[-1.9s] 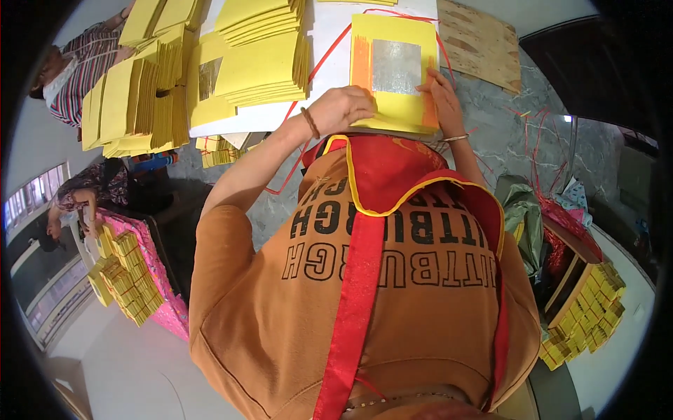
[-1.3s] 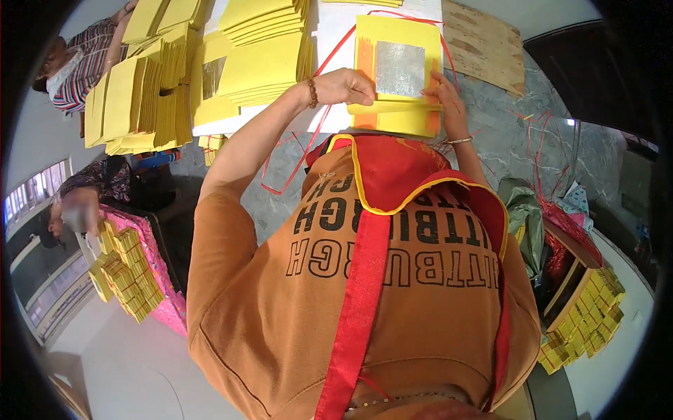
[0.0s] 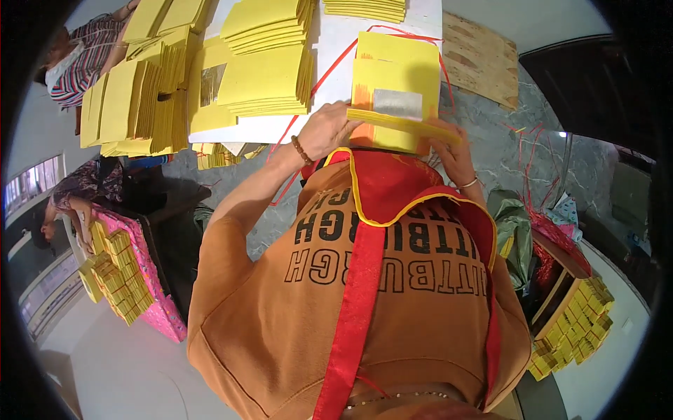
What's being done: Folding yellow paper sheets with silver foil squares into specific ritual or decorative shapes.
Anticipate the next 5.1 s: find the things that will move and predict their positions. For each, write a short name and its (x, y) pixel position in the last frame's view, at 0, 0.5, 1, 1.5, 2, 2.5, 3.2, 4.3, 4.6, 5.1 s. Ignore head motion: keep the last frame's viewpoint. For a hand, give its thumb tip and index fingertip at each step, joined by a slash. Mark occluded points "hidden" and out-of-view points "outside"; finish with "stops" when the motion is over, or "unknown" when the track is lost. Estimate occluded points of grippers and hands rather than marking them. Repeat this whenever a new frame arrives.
yellow joss paper with silver foil: (402, 121) (395, 95) (394, 94) (393, 94) (394, 94) (392, 92) (264, 72) (257, 68) stops
left hand: (359, 124)/(358, 117) (360, 94)/(351, 104) (359, 91)/(351, 86) (392, 132)/(397, 99) (388, 127)/(406, 109) (385, 116)/(397, 93) (248, 96)/(262, 74) (363, 147)/(376, 128) (370, 133)/(371, 128) (366, 120)/(363, 120)
right hand: (429, 142)/(426, 131) (424, 105)/(433, 95) (423, 100)/(439, 87) (415, 106)/(430, 90) (422, 114)/(426, 97) (437, 112)/(436, 93) (450, 112)/(438, 96) (413, 119)/(418, 102) (438, 107)/(421, 101) (441, 110)/(421, 106)

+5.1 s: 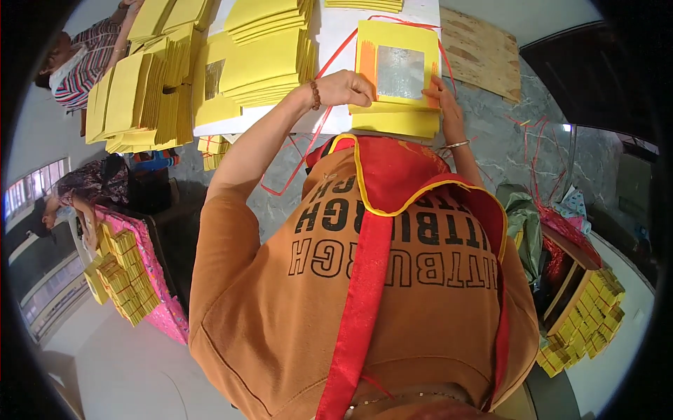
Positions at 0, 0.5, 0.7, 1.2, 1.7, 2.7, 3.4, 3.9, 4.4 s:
yellow joss paper with silver foil: (399, 68) (398, 69) (399, 73) (412, 91) (398, 67) (397, 69) (398, 62) (259, 48) (275, 59)
left hand: (370, 104)/(367, 105) (368, 99)/(368, 101) (366, 109)/(373, 90) (371, 93)/(374, 86) (369, 69)/(359, 74) (399, 105)/(405, 75) (391, 85)/(403, 65) (244, 69)/(256, 45) (246, 72)/(234, 58)
right hand: (444, 93)/(424, 91) (426, 108)/(420, 95) (426, 108)/(421, 95) (435, 107)/(431, 98) (428, 74)/(440, 61) (408, 87)/(426, 69) (437, 85)/(435, 74) (388, 69)/(382, 60) (290, 58)/(303, 51)

